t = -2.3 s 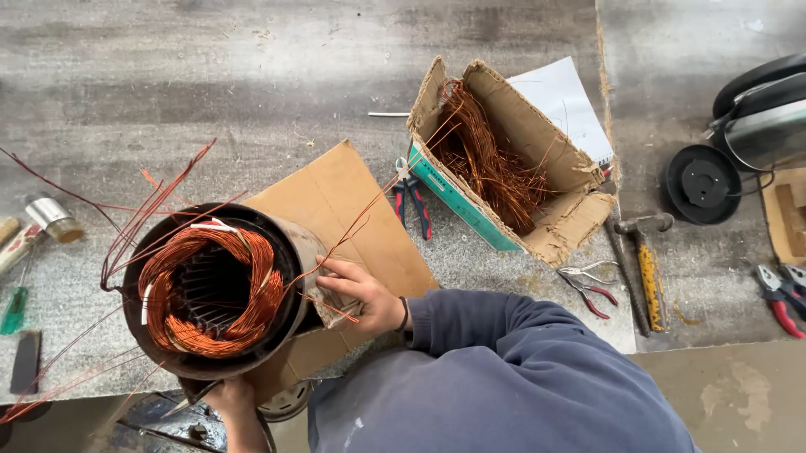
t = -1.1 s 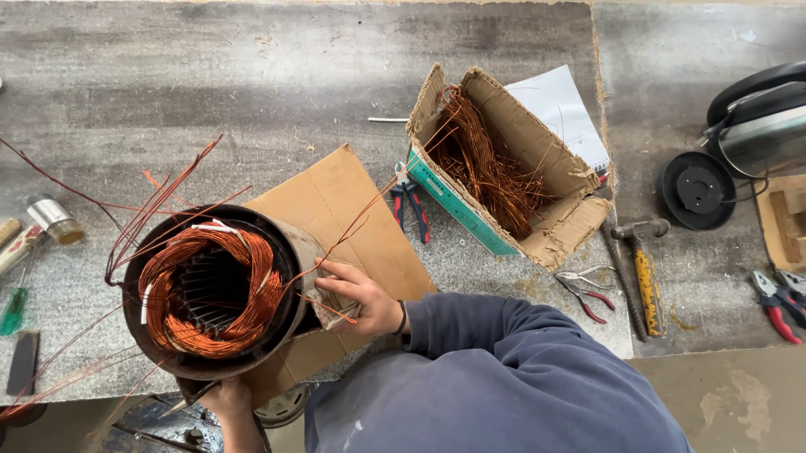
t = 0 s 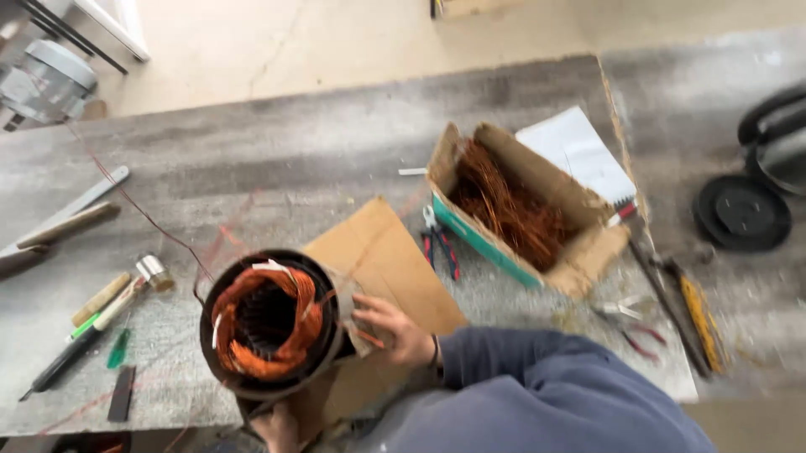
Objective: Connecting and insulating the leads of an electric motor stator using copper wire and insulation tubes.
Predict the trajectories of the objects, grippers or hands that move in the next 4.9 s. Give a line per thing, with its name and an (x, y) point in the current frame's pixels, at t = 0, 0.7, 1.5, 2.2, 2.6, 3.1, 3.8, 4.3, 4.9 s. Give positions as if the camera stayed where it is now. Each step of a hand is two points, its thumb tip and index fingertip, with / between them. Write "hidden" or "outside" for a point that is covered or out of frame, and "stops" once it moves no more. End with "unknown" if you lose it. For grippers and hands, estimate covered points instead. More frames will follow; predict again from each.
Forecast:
motor stator with copper windings: (275, 327) (270, 321) (290, 310) (309, 278) (301, 287) (316, 274) (315, 271) (261, 269) (303, 323)
flat brown cardboard sheet: (365, 302) (347, 336) (350, 355) (339, 339) stops
left hand: (281, 394)/(239, 377) (272, 398)/(242, 394) (258, 365)/(253, 349) (232, 352)/(265, 341) (232, 364)/(266, 346) (240, 349)/(270, 338) (245, 342)/(272, 331) (333, 427)/(321, 424) outside
right hand: (372, 359)/(357, 312) (345, 357)/(343, 294) (333, 396)/(355, 330) (367, 351)/(377, 338) (370, 348)/(367, 337) (379, 336)/(380, 323) (371, 339)/(371, 321) (343, 344)/(345, 320) (352, 336)/(368, 327)

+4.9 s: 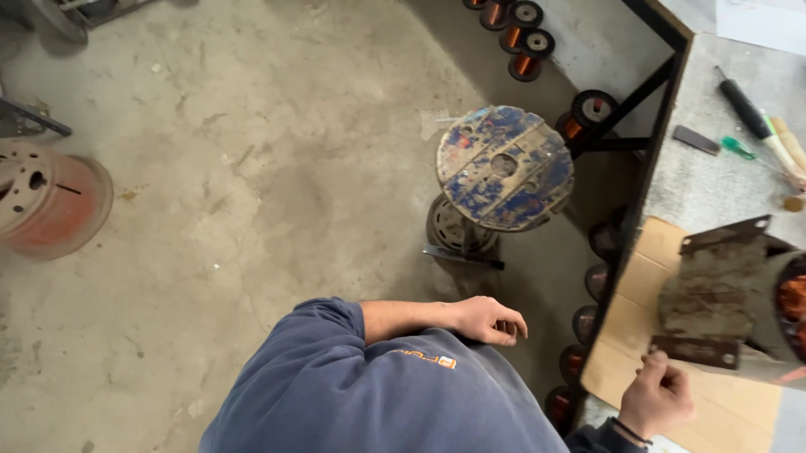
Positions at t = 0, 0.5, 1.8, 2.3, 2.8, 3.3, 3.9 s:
left hand: (510, 344)/(523, 337) (457, 320)/(487, 315) (413, 341)/(441, 334) (462, 364)/(476, 364) (635, 359)/(643, 356) outside outside
right hand: (656, 354)/(646, 367) (402, 253)/(412, 254) (466, 344)/(471, 342) (557, 384)/(561, 383) (569, 385)/(570, 383) (577, 390)/(578, 390) (587, 380)/(587, 387)

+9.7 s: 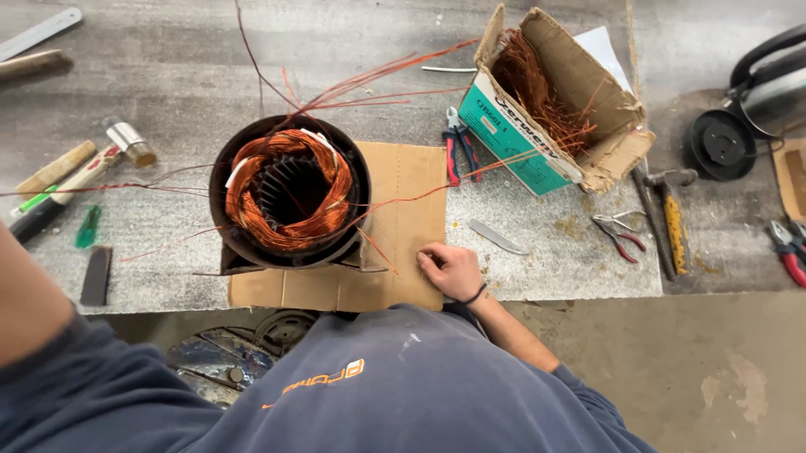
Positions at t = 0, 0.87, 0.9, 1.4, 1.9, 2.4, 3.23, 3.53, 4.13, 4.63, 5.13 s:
left hand: outside/(50, 46) (138, 184)/(172, 179) (132, 184)/(167, 179) (1, 159)/(73, 160) outside (70, 270)/(149, 237) outside unknown
right hand: (421, 257)/(421, 254) (402, 210)/(375, 196) (407, 205)/(380, 201) (586, 119)/(519, 136) (772, 148)/(710, 149) (410, 249)/(381, 199) (784, 277)/(670, 244) (680, 222)/(638, 215) (430, 260)/(431, 271) stops

